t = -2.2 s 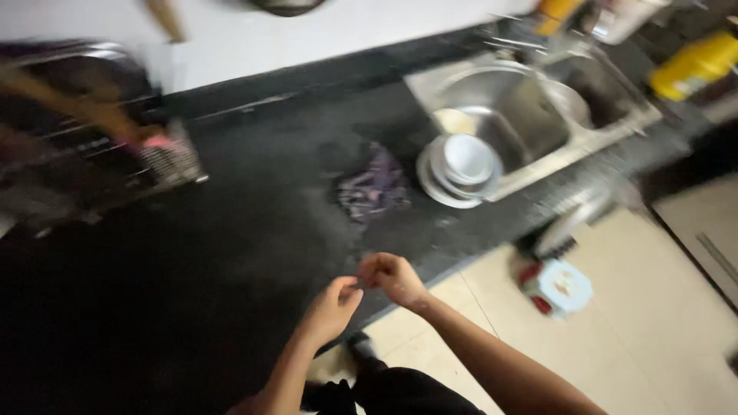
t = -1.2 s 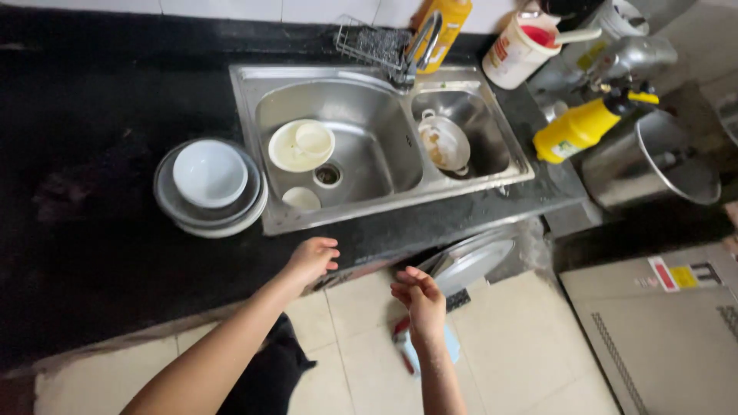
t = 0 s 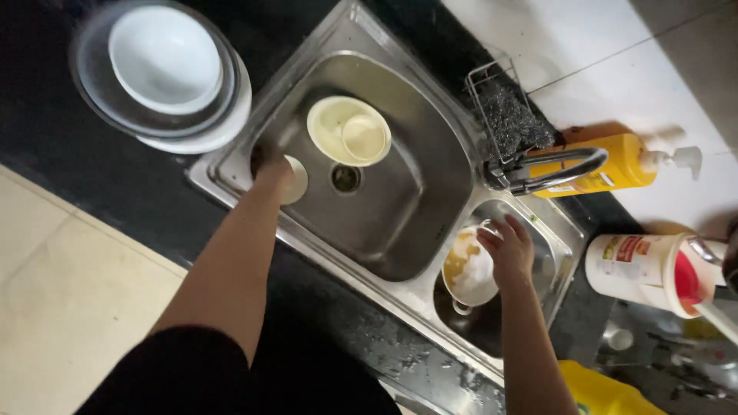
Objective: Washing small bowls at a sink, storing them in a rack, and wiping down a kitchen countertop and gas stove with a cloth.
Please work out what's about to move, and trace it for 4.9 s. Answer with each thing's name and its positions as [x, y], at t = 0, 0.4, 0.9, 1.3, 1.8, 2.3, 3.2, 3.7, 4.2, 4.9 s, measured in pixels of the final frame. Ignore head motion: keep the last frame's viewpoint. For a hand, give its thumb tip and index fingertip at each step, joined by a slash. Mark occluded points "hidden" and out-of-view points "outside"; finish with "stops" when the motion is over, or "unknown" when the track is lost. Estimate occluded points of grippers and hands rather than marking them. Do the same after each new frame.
white bowl with dark rim: [291, 180] [311, 202] [401, 179] [382, 196] [372, 207] [386, 202] [363, 166] [190, 32] [156, 26] [156, 26]
cream plastic cup with handle: [363, 136] [363, 136] [363, 136] [363, 136] [363, 136] [363, 136] [363, 136] [362, 139] [358, 205] [394, 207]
left hand: [282, 170]/[274, 157] [290, 165]/[286, 166] [399, 187]/[383, 171] [375, 197]/[360, 186] [412, 214]/[400, 204] [382, 178]/[377, 187] [365, 195]/[375, 151] [129, 44]/[131, 43] [143, 67]/[59, 18] [413, 174]/[401, 187]
right hand: [506, 223]/[510, 216] [510, 190]/[499, 190] [497, 185]/[500, 184] [371, 227]/[372, 203] [398, 216]/[391, 212] [380, 201]/[390, 210] [361, 200]/[360, 204] [354, 161]/[357, 167] [372, 196]/[367, 196] [405, 198]/[404, 211]

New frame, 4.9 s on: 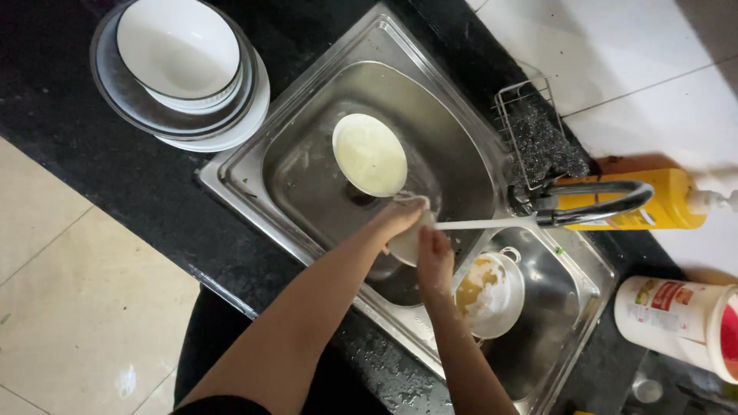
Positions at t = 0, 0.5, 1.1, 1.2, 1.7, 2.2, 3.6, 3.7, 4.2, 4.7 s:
cream plastic cup with handle: [409, 234] [373, 232] [333, 186] [324, 176] [367, 200] [411, 208] [405, 195] [404, 205] [394, 237] [420, 259]
wide cream bowl: [370, 154] [370, 154] [370, 155] [374, 189] [415, 250] [463, 268] [375, 185] [374, 185] [360, 213] [389, 260]
left hand: [433, 203]/[419, 214] [367, 214]/[354, 219] [318, 195]/[306, 173] [316, 191]/[305, 155] [365, 201]/[357, 170] [408, 208]/[404, 218] [384, 198]/[410, 182] [390, 198]/[410, 191] [385, 231]/[402, 222] [396, 252]/[420, 241]
right hand: [421, 228]/[420, 241] [396, 200]/[390, 203] [379, 186]/[376, 186] [397, 194]/[403, 199] [458, 247]/[440, 240] [466, 265]/[477, 263] [544, 201]/[541, 195] [548, 194]/[541, 189] [413, 235]/[404, 246] [407, 293]/[436, 250]

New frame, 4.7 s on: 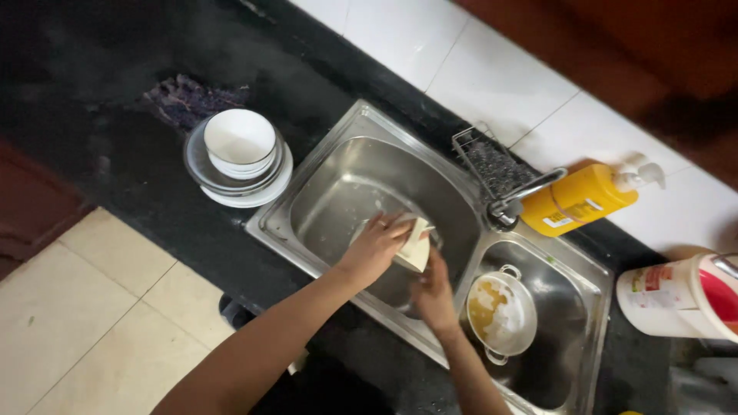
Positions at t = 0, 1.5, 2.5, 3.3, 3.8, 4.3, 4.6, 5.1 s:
cream plastic cup with handle: [415, 246] [600, 69] hidden hidden hidden hidden hidden hidden
wide cream bowl: [390, 236] hidden [360, 193] [434, 211] [495, 213] hidden hidden hidden
left hand: [397, 245]/[412, 230] [337, 205]/[351, 178] [428, 217]/[451, 186] [411, 136]/[423, 133] [488, 184]/[512, 165] unknown
right hand: [415, 287]/[430, 247] [596, 68]/[595, 58] [602, 72]/[562, 47] [417, 279]/[394, 230] [522, 202]/[544, 162] unknown

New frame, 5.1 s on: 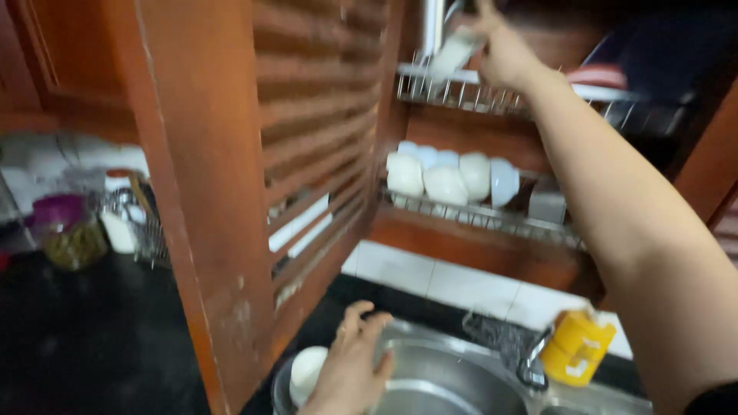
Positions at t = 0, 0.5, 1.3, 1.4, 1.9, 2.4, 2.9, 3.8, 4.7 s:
white bowl with dark rim: [309, 369] [309, 369] [314, 369] [312, 366] [408, 366] [428, 367] [426, 351] [433, 338] [448, 269]
small pale blue bowl: [319, 394] [319, 394] [320, 397] [321, 394] [427, 367] [446, 369] [448, 352] [459, 342] [497, 252]
small pale blue bowl: hidden hidden hidden hidden [442, 366] [472, 342] [473, 285] [470, 185] [469, 190]
left hand: [385, 359]/[383, 321] [302, 409]/[292, 410] [319, 383]/[293, 384] [310, 375]/[296, 380] [411, 376]/[418, 375] [431, 371]/[440, 381] [430, 361]/[441, 365] [440, 348]/[451, 355] [445, 275]/[462, 275]
right hand: [492, 59]/[459, 46] [387, 386]/[373, 384] outside outside [430, 367]/[442, 341] [459, 364]/[477, 324] [469, 318]/[471, 264] [467, 184]/[493, 172] [493, 254]/[506, 234]

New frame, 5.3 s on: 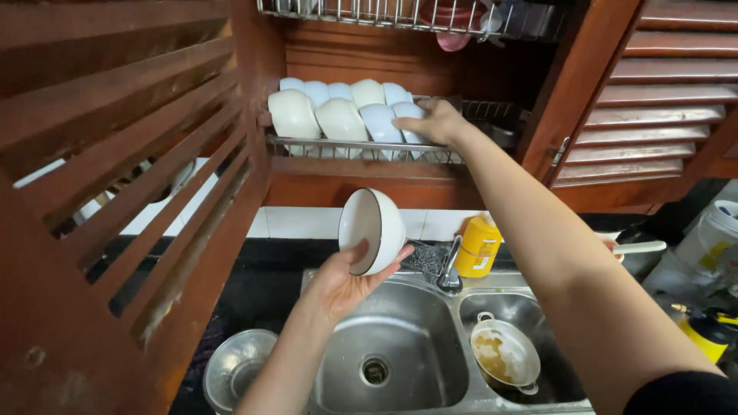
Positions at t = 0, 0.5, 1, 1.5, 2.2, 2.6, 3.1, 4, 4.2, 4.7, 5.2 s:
white bowl with dark rim: [371, 232] [396, 189] [456, 92] [439, 112] hidden hidden hidden [440, 122] stops
steel mixing bowl: [243, 370] [243, 370] [243, 370] [243, 370] [245, 370] [245, 373] [243, 379] [423, 279] [469, 240] [536, 129] [531, 104]
louvered wooden cabinet door: [640, 104] [640, 104] [640, 104] [640, 104] hidden hidden hidden outside outside outside outside
shallow steel bowl: hidden hidden hidden hidden hidden hidden hidden [574, 115] [574, 115] [549, 106] [577, 98]
left hand: [368, 238]/[388, 234] [380, 193]/[390, 184] [382, 203]/[400, 194] [372, 235]/[390, 223] [241, 383]/[250, 406] [247, 403]/[243, 414] [229, 394]/[228, 399] [384, 284]/[400, 256] [426, 245]/[442, 219] [488, 129]/[510, 101] [507, 109]/[542, 78]
right hand: [397, 120]/[414, 112] [416, 188]/[417, 179] [445, 94]/[479, 74] [426, 117]/[449, 103] [376, 310]/[369, 296] [375, 285]/[368, 289] [406, 244]/[406, 233] outside outside [541, 114]/[532, 106] [568, 132]/[568, 125]

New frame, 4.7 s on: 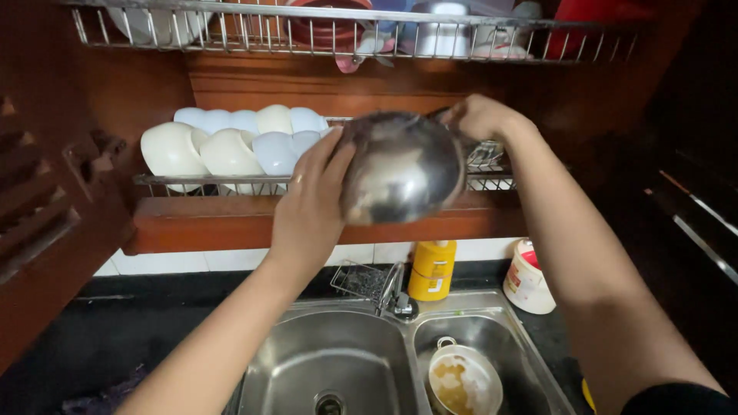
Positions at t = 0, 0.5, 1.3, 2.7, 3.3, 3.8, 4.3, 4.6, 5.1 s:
steel mixing bowl: [400, 167] [444, 127] [446, 141] [468, 153] [468, 153] [468, 153] hidden hidden hidden
shallow steel bowl: [461, 129] [498, 117] [504, 108] hidden hidden hidden hidden hidden hidden
small gray plastic container: [371, 133] [371, 133] [371, 133] [433, 97] outside hidden hidden hidden hidden
left hand: [340, 171]/[357, 139] [415, 134]/[445, 100] [441, 160]/[445, 126] [433, 103]/[439, 100] outside [545, 56]/[546, 60] outside outside outside
right hand: [454, 137]/[447, 129] [492, 154]/[494, 145] [521, 100]/[514, 90] [513, 117]/[545, 107] outside [525, 91]/[543, 77] outside outside [295, 409]/[290, 414]

